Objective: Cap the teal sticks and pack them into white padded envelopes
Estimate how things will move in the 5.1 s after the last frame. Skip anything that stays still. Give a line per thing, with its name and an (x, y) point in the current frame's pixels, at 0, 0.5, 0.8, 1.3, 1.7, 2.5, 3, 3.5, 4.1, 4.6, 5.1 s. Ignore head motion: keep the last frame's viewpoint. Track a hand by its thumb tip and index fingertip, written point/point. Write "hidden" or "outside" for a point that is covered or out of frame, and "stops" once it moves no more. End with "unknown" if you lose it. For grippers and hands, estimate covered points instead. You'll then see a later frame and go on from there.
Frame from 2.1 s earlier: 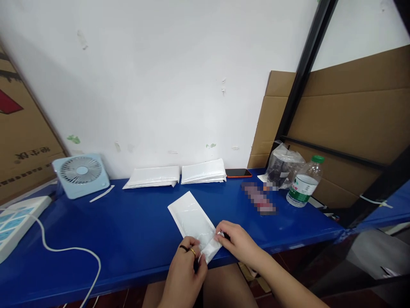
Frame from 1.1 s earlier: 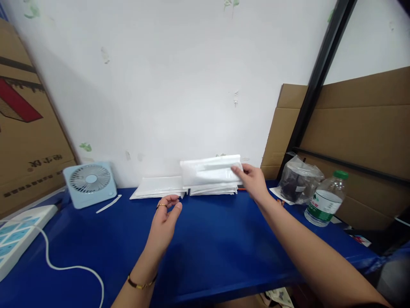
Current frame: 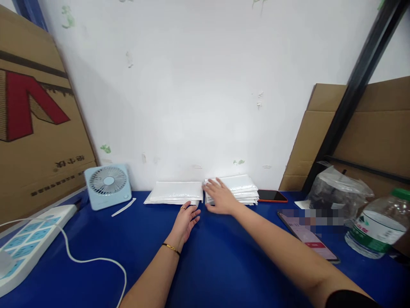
white padded envelope: (176, 191) (178, 195) (191, 207) (208, 202) (196, 193) (175, 207) (158, 226) stops
bunch of teal sticks: hidden hidden hidden (247, 225) (239, 222) (229, 226) (233, 244) (243, 249) stops
teal stick: hidden hidden (227, 232) (237, 261) stops
left hand: (197, 207)/(192, 202) (186, 197)/(190, 195) (177, 195)/(184, 194) (207, 192)/(210, 189) (199, 188)/(196, 180) (185, 210)/(184, 189) (235, 267)/(225, 227) (236, 228)/(233, 224) (224, 222)/(222, 222) (238, 232)/(234, 235) (230, 229)/(226, 227)
right hand: (209, 203)/(205, 185) (205, 207)/(204, 207) (237, 222)/(227, 214) (245, 210)/(241, 212) (257, 208)/(254, 208) (242, 212)/(238, 210) (245, 223)/(236, 218) (256, 234)/(252, 228) (257, 224)/(256, 223) (259, 236)/(258, 233) (255, 228)/(255, 226)

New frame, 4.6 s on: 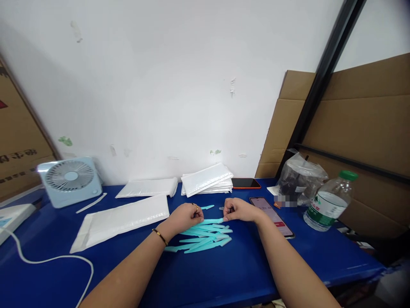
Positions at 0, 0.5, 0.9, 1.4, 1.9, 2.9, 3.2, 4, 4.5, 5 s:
left hand: (204, 220)/(202, 223) (198, 217)/(196, 216) (195, 215)/(194, 218) (202, 226)/(198, 227) (200, 226)/(197, 222) (198, 218)/(194, 217) (202, 233)/(197, 230) (200, 229)/(197, 227) (204, 221)/(198, 221) (204, 218)/(200, 221)
right hand: (224, 222)/(225, 219) (223, 214)/(223, 213) (224, 215)/(225, 215) (225, 229)/(226, 225) (220, 222)/(221, 220) (226, 212)/(228, 212) (225, 235)/(226, 231) (215, 229)/(217, 225) (225, 231)/(223, 224) (224, 216)/(224, 215)

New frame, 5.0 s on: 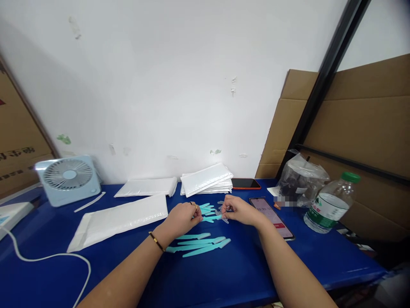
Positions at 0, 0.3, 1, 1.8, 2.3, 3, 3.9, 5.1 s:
bunch of teal sticks: (205, 210) (205, 210) (205, 210) (205, 210) (205, 210) (205, 210) (205, 210) (200, 218)
teal stick: (184, 247) (184, 247) (184, 247) (184, 247) (184, 247) (205, 213) (195, 216) hidden
left hand: (203, 218)/(199, 221) (193, 215)/(193, 211) (198, 218)/(194, 219) (202, 231)/(198, 227) (194, 227)/(193, 218) (203, 208)/(201, 207) (201, 221)/(203, 216) (200, 233)/(203, 207)
right hand: (223, 216)/(224, 216) (225, 209)/(226, 209) (218, 216)/(219, 216) (222, 241)/(222, 233) (224, 215)/(226, 214) (208, 231)/(206, 225) (203, 218)/(200, 218) (223, 232)/(221, 224)

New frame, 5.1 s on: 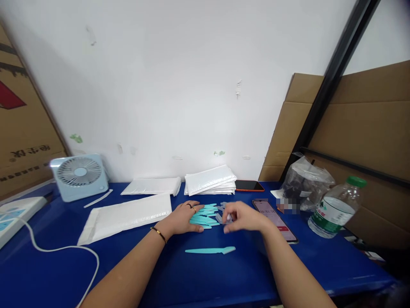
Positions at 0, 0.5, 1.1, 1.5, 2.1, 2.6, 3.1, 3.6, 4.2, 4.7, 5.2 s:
teal stick: (210, 251) (206, 219) hidden hidden hidden hidden hidden hidden hidden hidden hidden
teal stick: hidden hidden hidden hidden (201, 204) (204, 205) (200, 238) stops
teal stick: hidden hidden hidden hidden hidden hidden hidden (199, 224) (202, 225) (203, 235) (203, 235)
clear plastic cap: hidden hidden hidden (226, 196) (218, 197) (216, 202) (216, 240) stops
left hand: (203, 232)/(206, 207) (208, 218)/(204, 223) (201, 210)/(201, 211) (201, 205)/(201, 213) (200, 204)/(200, 214) (200, 205)/(200, 216) (201, 229)/(201, 229) (193, 224)/(196, 224) (198, 226)/(199, 225) (202, 224)/(202, 221) (199, 220)/(198, 225)
right hand: (225, 232)/(224, 224) (221, 219)/(221, 220) (221, 215)/(220, 216) (228, 196)/(227, 197) (227, 201)/(228, 200) (224, 204)/(223, 206) (228, 226)/(226, 225) (227, 227)/(223, 228) (223, 227)/(222, 227) (231, 218)/(230, 221) (231, 222)/(230, 225)

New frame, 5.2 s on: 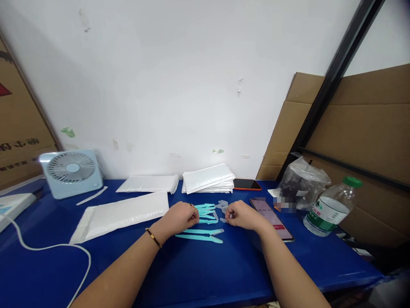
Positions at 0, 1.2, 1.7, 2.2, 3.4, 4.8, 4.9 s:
left hand: (197, 218)/(196, 223) (202, 225)/(205, 223) (200, 221)/(200, 224) (201, 220)/(201, 225) (207, 228)/(207, 224) (197, 205)/(198, 210) (197, 203)/(197, 211)
right hand: (229, 221)/(228, 224) (219, 214)/(218, 214) (228, 221)/(226, 222) (224, 223)/(222, 224) (219, 220)/(219, 219) (221, 207)/(220, 208) (222, 206)/(220, 207)

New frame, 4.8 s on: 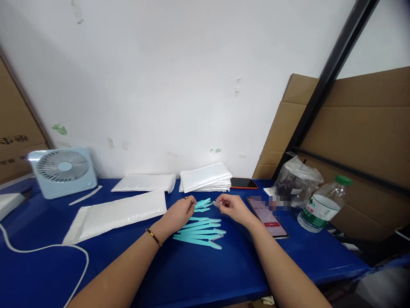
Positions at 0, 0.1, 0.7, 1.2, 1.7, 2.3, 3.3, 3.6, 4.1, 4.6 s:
left hand: (195, 203)/(195, 208) (195, 202)/(195, 209) (194, 203)/(192, 213) (197, 211)/(197, 219) (192, 213)/(191, 217) (193, 217)/(194, 216) (192, 222)/(194, 223) (189, 222)/(194, 224) (196, 222)/(200, 219) (202, 223)/(206, 220)
right hand: (218, 205)/(217, 207) (219, 204)/(218, 206) (219, 205)/(212, 206) (218, 206)/(213, 206) (220, 206)/(219, 208) (220, 211)/(218, 211) (221, 217)/(219, 220) (221, 218)/(219, 222) (217, 216)/(214, 219) (228, 212)/(225, 213)

